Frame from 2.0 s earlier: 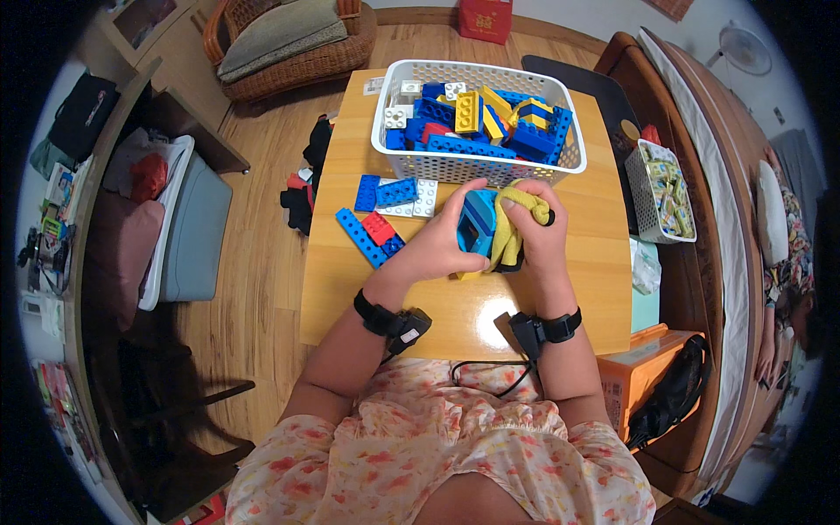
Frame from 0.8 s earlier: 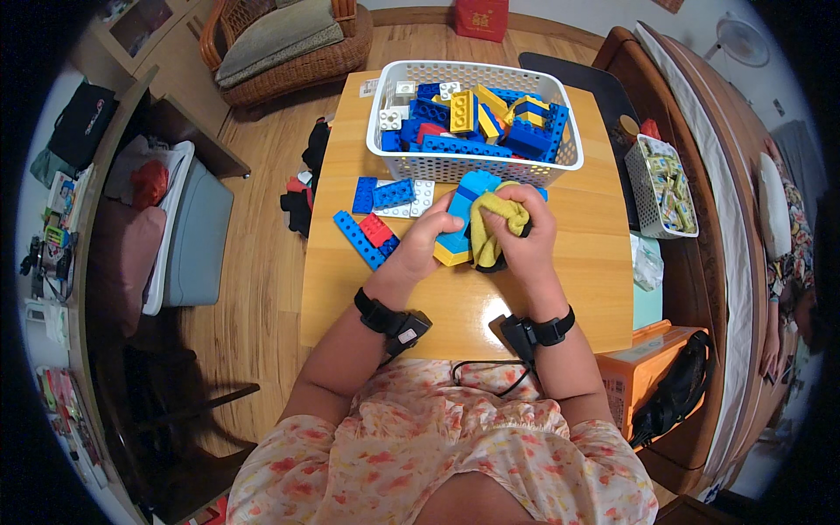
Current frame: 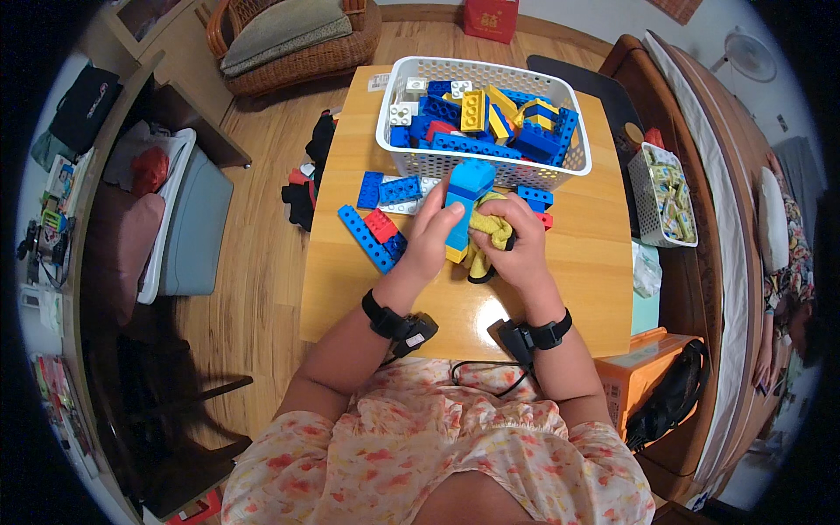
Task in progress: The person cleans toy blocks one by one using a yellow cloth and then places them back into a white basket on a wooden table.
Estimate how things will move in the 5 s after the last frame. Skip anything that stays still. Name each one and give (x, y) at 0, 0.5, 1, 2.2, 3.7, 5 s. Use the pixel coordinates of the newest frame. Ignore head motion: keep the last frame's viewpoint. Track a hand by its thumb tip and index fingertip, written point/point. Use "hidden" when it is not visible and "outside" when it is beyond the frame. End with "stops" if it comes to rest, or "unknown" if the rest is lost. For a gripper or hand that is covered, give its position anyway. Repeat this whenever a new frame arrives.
yellow cloth with black trim: (488, 238) (488, 234) (499, 229) (496, 226) (487, 239) (548, 208)
light blue and yellow block assembly: (463, 209) (450, 196) (463, 204) (459, 205) (443, 170) (517, 101)
red and blue block assembly: (535, 205) (535, 205) (535, 205) (535, 205) (535, 205) (498, 216)
left hand: (458, 203)/(470, 177) (427, 186)/(444, 167) (445, 193)/(461, 174) (437, 187)/(450, 168) (420, 156)/(436, 130) (492, 229)/(500, 211)
right hand: (472, 232)/(483, 215) (477, 228)/(486, 211) (492, 210)/(502, 198) (492, 214)/(500, 194) (488, 225)/(481, 215) (559, 194)/(558, 184)

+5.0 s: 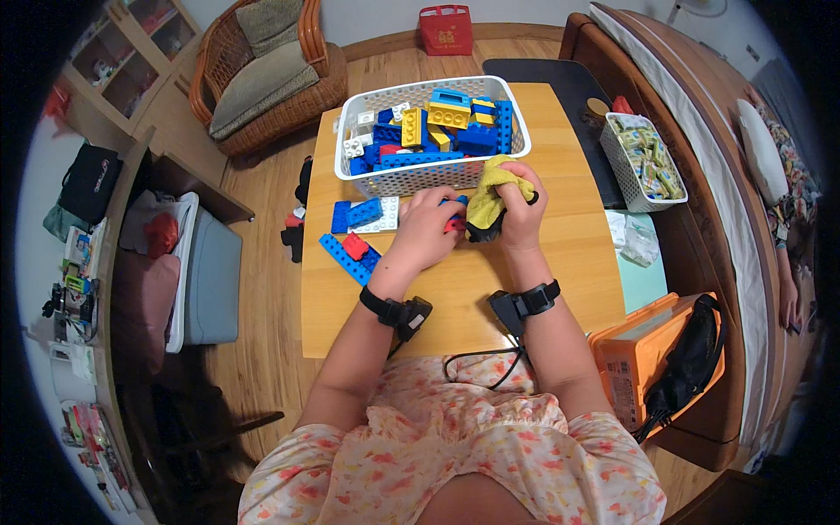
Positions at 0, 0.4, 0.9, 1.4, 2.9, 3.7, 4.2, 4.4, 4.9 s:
yellow cloth with black trim: (495, 197) (484, 202) (478, 204) (468, 207) (457, 212) (453, 221) (455, 219) (449, 223) (466, 210)
red and blue block assembly: (455, 217) (437, 215) (448, 229) (436, 214) (423, 206) (414, 200) (422, 204) (424, 205) (429, 213)
left hand: (456, 230)/(460, 212) (442, 214)/(444, 204) (470, 245)/(464, 210) (422, 191)/(436, 184) (421, 197)/(427, 186) (392, 191)/(406, 182) (402, 190)/(424, 185) (403, 191)/(423, 184) (421, 205)/(444, 200)
right hand: (502, 182)/(498, 172) (491, 188)/(486, 179) (480, 193)/(475, 186) (468, 197)/(465, 185) (451, 209)/(453, 192) (447, 221)/(449, 204) (446, 218)/(451, 200) (442, 222)/(446, 204) (460, 199)/(464, 187)

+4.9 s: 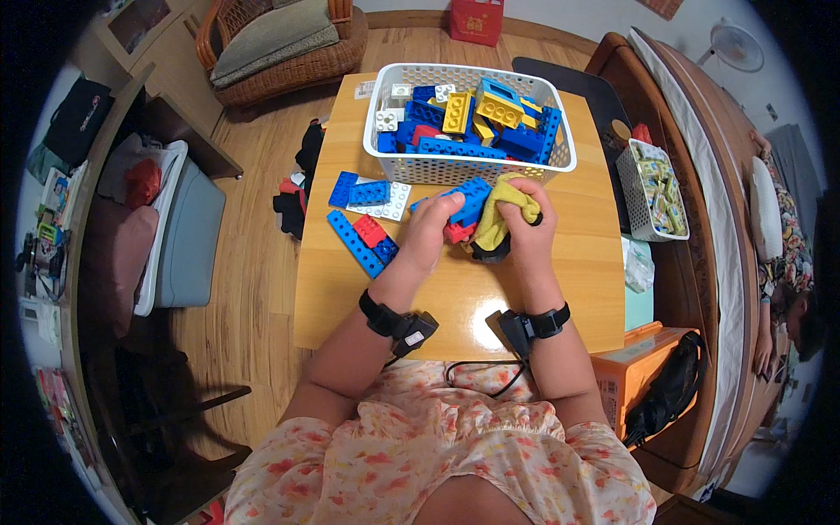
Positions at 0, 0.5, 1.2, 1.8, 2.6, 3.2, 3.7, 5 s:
yellow cloth with black trim: (501, 214) (493, 221) (463, 235) (486, 220) (495, 214) (499, 220) (480, 235) (496, 219)
red and blue block assembly: (465, 210) (458, 207) (460, 186) (469, 194) (450, 198) (464, 211) (460, 206) (422, 118)
small blue brick: (417, 207) (417, 207) (417, 207) (417, 207) hidden hidden hidden (476, 204)
left hand: (455, 199)/(476, 197) (436, 183)/(468, 195) (440, 178)/(460, 169) (466, 191)/(470, 176) (423, 172)/(451, 175) (443, 176)/(463, 190) (439, 177)/(450, 174) (486, 234)/(490, 170)
right hand: (497, 202)/(504, 189) (490, 200)/(490, 188) (456, 236)/(460, 212) (482, 214)/(492, 197) (492, 203)/(498, 192) (495, 201)/(502, 188) (476, 212)/(480, 199) (492, 194)/(494, 184)

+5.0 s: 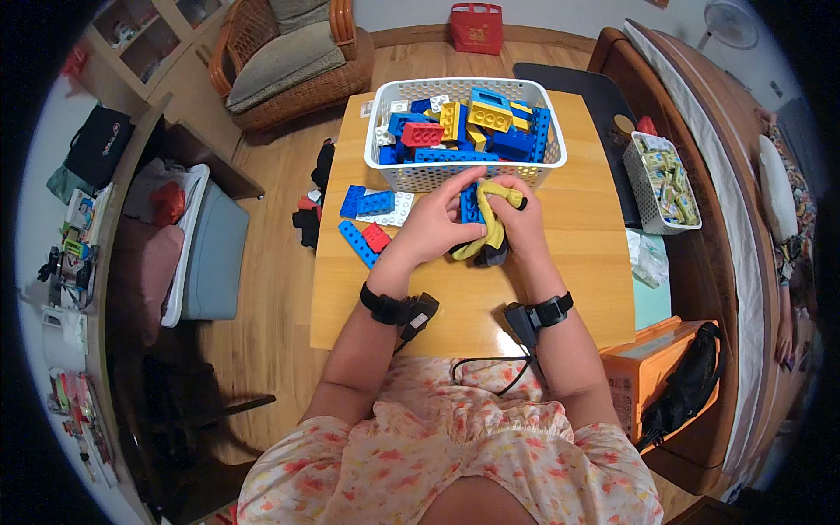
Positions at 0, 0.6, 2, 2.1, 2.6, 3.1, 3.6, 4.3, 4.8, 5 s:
yellow cloth with black trim: (493, 219) (500, 216) (477, 228) (470, 235) (484, 224) (480, 227) (468, 232) (480, 219) (482, 225) (490, 218)
small blue brick: (470, 206) (470, 216) (455, 195) (447, 189) (453, 213) (458, 202) (453, 197) (454, 198) (459, 195) (462, 204)
left hand: (482, 234)/(482, 174) (480, 246)/(481, 188) (442, 185)/(450, 182) (431, 179)/(450, 175) (446, 197)/(466, 188) (449, 191)/(460, 177) (443, 189)/(447, 179) (441, 191)/(437, 186) (439, 193)/(450, 181) (448, 198)/(462, 190)
right hand: (487, 196)/(489, 187) (492, 200)/(495, 189) (470, 215)/(475, 202) (462, 224)/(467, 208) (477, 212)/(484, 200) (474, 213)/(479, 201) (463, 231)/(464, 212) (472, 217)/(480, 198) (476, 206)/(483, 194) (486, 198)/(493, 189)

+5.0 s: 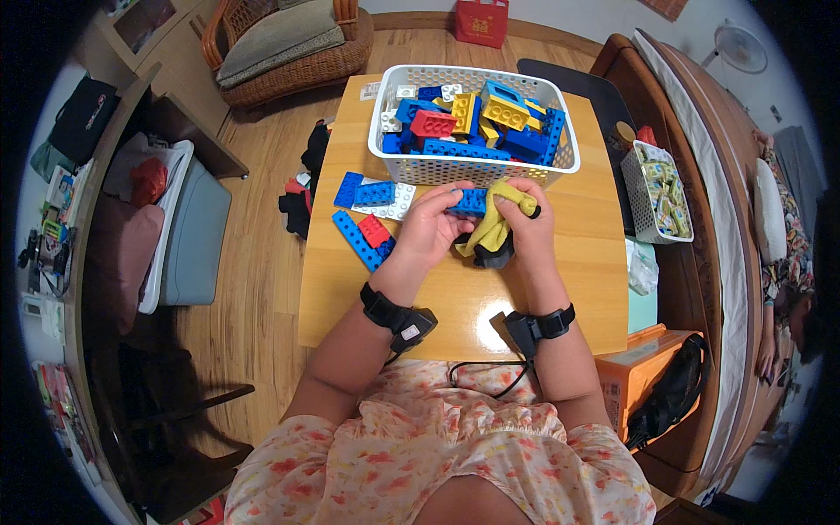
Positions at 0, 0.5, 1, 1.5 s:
yellow cloth with black trim: (499, 219) (497, 219) (505, 215) (478, 232)
small blue brick: (469, 201) (467, 197) (480, 209) (469, 181)
left hand: (455, 193)/(470, 187) (447, 186)/(454, 178) (480, 204)/(488, 191) (462, 187)/(463, 169)
right hand: (497, 198)/(504, 189) (496, 198)/(503, 187) (503, 196)/(511, 185) (473, 216)/(480, 203)

